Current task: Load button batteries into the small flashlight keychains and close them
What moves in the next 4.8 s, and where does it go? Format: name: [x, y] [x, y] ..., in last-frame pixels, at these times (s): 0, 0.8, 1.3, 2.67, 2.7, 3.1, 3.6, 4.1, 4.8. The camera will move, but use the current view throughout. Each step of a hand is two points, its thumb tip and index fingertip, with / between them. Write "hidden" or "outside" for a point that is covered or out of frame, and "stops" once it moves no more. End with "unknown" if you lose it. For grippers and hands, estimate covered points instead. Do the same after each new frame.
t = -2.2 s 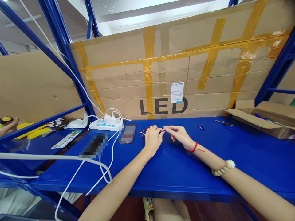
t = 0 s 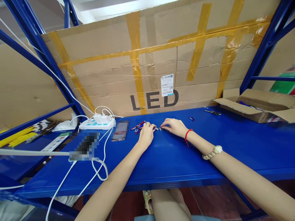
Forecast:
red mini flashlight: hidden hidden hidden [145, 125] [145, 125] [146, 120] [153, 118] [148, 120] [151, 121]
small purple carabiner clip: [192, 119] [192, 119] [192, 119] [166, 125] [166, 125] [166, 125] hidden hidden hidden
left hand: [154, 129]/[157, 128] [153, 129]/[155, 128] [151, 127]/[152, 127] [142, 128]/[143, 125] [142, 128]/[143, 126] [141, 123]/[144, 121] [149, 118]/[154, 123] [151, 119]/[153, 119] [158, 118]/[156, 119]
right hand: [163, 126]/[162, 128] [166, 125]/[163, 125] [170, 120]/[167, 119] [169, 120]/[166, 120] [169, 120]/[166, 120] [167, 120]/[165, 119] [152, 132]/[152, 129] [153, 132]/[155, 129] [154, 126]/[160, 131]

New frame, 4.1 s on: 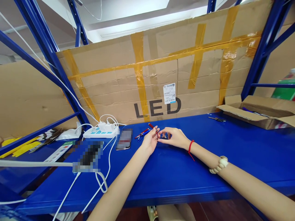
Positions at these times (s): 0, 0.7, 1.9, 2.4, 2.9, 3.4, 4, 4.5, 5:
red mini flashlight: [153, 128] [156, 129] [159, 127] [158, 129] [159, 131] stops
left hand: [156, 127]/[158, 127] [163, 126]/[161, 127] [158, 124]/[160, 131] [156, 127]/[157, 131] [158, 130]/[161, 132] [157, 130]/[158, 132] [159, 132]/[158, 135] [159, 132]/[159, 136] [160, 131]/[161, 134]
right hand: [159, 140]/[160, 137] [160, 133]/[165, 139] [162, 130]/[157, 124] [161, 133]/[156, 128] [160, 136]/[161, 138] [161, 134]/[160, 135] [161, 136]/[159, 133] [162, 138]/[163, 138] [162, 132]/[163, 135]

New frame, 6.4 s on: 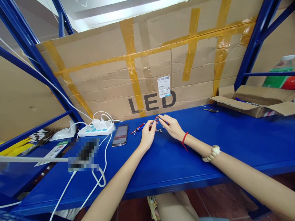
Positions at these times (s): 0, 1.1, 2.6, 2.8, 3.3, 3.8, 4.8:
red mini flashlight: [153, 123] [151, 124] [156, 132] [155, 131] [155, 131] [155, 128] [166, 121]
left hand: [157, 122]/[158, 124] [153, 124]/[153, 119] [155, 134]/[159, 130] [153, 133]/[158, 129] [153, 134]/[158, 129] [154, 132]/[156, 125] [150, 132]/[149, 129]
right hand: [160, 120]/[155, 118] [168, 123]/[169, 124] [161, 127]/[160, 128] [159, 130]/[158, 130] [161, 131]/[158, 131] [160, 130]/[156, 127] [165, 116]/[163, 117]

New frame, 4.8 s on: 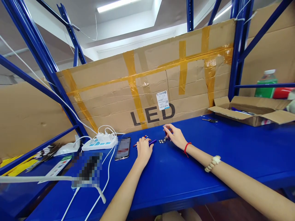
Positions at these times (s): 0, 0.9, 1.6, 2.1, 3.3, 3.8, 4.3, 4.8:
purple mini flashlight: [153, 142] [151, 138] [157, 138] [153, 133] [169, 125] [172, 130] [167, 134] [166, 134]
left hand: [152, 144]/[151, 141] [151, 136]/[152, 138] [157, 133]/[160, 137] [156, 133]/[155, 135] [147, 141]/[145, 135] [147, 141]/[145, 138] [148, 140]/[147, 134] [148, 139]/[148, 135]
right hand: [165, 128]/[163, 128] [168, 129]/[167, 129] [169, 133]/[167, 135] [168, 129]/[167, 131] [169, 127]/[169, 127] [174, 131]/[172, 130] [168, 135]/[166, 135] [168, 136]/[167, 136]

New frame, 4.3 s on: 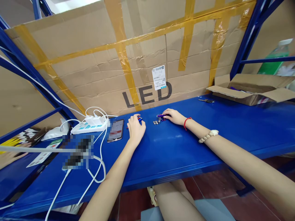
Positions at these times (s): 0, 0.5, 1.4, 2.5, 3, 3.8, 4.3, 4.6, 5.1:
blue mini flashlight: [140, 120] [140, 119] [140, 120] [138, 122] [145, 123] [145, 113] [147, 113] [149, 114] [150, 115]
left hand: [141, 121]/[140, 116] [142, 121]/[141, 116] [141, 122]/[142, 117] [137, 125]/[139, 122] [143, 126]/[143, 122] [140, 117]/[143, 114] [143, 117]/[146, 114] [144, 117]/[148, 114] [150, 119]/[152, 115]
right hand: [163, 116]/[161, 116] [163, 117]/[161, 117] [166, 115]/[164, 113] [169, 111]/[166, 111] [169, 112]/[166, 111] [160, 114]/[157, 114] [155, 120]/[154, 116] [155, 118]/[154, 116] [153, 116]/[154, 118]

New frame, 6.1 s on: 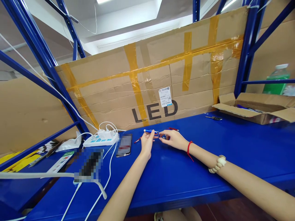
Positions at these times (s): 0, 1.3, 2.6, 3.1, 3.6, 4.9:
blue mini flashlight: [151, 132] [158, 135] [156, 141] [159, 143] [158, 137] hidden
left hand: [156, 129]/[155, 132] [157, 134]/[159, 140] [155, 137]/[155, 142] [157, 139]/[157, 144] [157, 135]/[158, 143] unknown
right hand: [161, 138]/[158, 137] [161, 134]/[156, 132] [158, 145]/[155, 145] [158, 146]/[161, 149] [158, 139]/[161, 144] [171, 130]/[169, 129]

